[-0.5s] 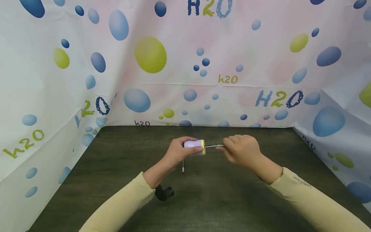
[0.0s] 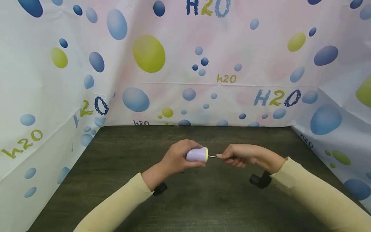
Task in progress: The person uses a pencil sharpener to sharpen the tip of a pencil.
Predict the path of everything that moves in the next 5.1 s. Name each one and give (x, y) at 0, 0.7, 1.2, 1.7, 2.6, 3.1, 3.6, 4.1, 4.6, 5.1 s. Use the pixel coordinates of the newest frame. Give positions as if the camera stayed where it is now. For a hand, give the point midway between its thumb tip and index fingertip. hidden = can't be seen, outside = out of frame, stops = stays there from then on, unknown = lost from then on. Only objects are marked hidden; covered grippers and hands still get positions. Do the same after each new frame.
lavender pencil sharpener with yellow lid: (198, 155) (193, 150) (194, 146) (192, 144) (193, 152) (191, 145) (192, 148) (194, 153) (192, 151) (193, 147)
black pencil with white eraser: (221, 158) (219, 147) (220, 147) (219, 140) (217, 154) (219, 145) (220, 146) (219, 155) (219, 146) (218, 148)
left hand: (202, 156) (196, 147) (201, 149) (197, 142) (199, 154) (197, 145) (197, 146) (199, 155) (195, 147) (200, 150)
right hand: (225, 159) (219, 147) (219, 150) (217, 145) (220, 156) (219, 145) (224, 152) (222, 159) (221, 145) (222, 151)

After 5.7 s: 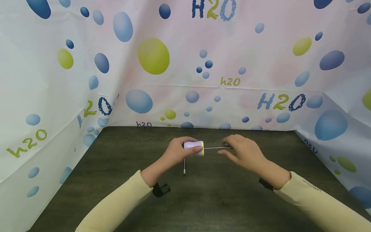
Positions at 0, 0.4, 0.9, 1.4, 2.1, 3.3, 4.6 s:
lavender pencil sharpener with yellow lid: (194, 147) (196, 156) (204, 165) (194, 148) (198, 152) (196, 150) (202, 163)
black pencil with white eraser: (221, 147) (222, 152) (226, 168) (223, 148) hidden hidden hidden
left hand: (199, 146) (201, 152) (208, 165) (201, 149) (205, 157) (203, 154) (207, 163)
right hand: (219, 149) (222, 153) (227, 166) (221, 152) unknown

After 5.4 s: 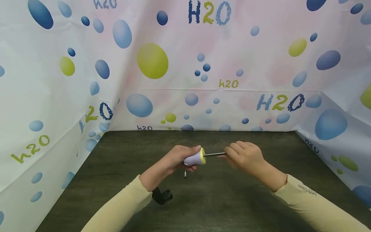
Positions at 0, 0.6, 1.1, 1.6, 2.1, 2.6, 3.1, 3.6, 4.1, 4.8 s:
lavender pencil sharpener with yellow lid: (195, 158) (197, 156) (196, 161) (200, 160) (193, 150) (194, 156) (196, 157) (191, 159) (196, 156) (194, 156)
black pencil with white eraser: (221, 154) (222, 159) (220, 156) (222, 164) (220, 148) (221, 154) (220, 159) (217, 155) (218, 154) (219, 153)
right hand: (224, 154) (221, 164) (220, 154) (222, 164) (217, 150) (219, 159) (222, 163) (217, 154) unknown

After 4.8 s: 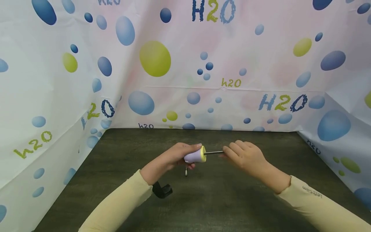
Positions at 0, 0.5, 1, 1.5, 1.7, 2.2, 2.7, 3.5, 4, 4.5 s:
left hand: (200, 153) (204, 158) (200, 153) (201, 156) (206, 160) (204, 152) (200, 152) (203, 153) (203, 155) (203, 157)
right hand: (222, 152) (222, 162) (216, 157) (221, 158) (223, 163) (218, 155) (221, 153) (218, 159) (219, 160) (223, 162)

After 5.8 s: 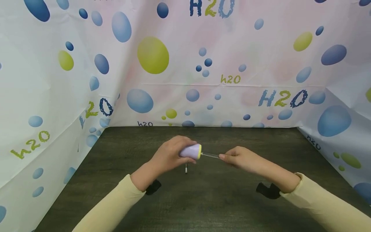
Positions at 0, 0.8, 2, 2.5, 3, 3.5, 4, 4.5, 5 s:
lavender pencil sharpener with yellow lid: (191, 151) (169, 141) (172, 145) (171, 146) (170, 141) (172, 147) stops
black pencil with white eraser: (221, 158) (236, 151) (233, 148) (232, 148) (226, 147) (225, 151) (221, 151) (218, 151) (215, 151)
left hand: (191, 152) (173, 143) (176, 147) (176, 148) (175, 144) (177, 148) stops
right hand: (228, 162) (245, 157) (236, 155) (232, 153) (224, 151) (223, 155) (220, 155) (217, 154) (214, 153)

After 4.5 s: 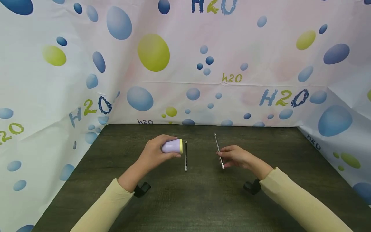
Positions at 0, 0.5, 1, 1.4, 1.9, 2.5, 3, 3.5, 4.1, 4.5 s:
black pencil with white eraser: (219, 151) (215, 151) (211, 151) (210, 153) stops
right hand: (218, 154) (214, 153) (210, 154) stops

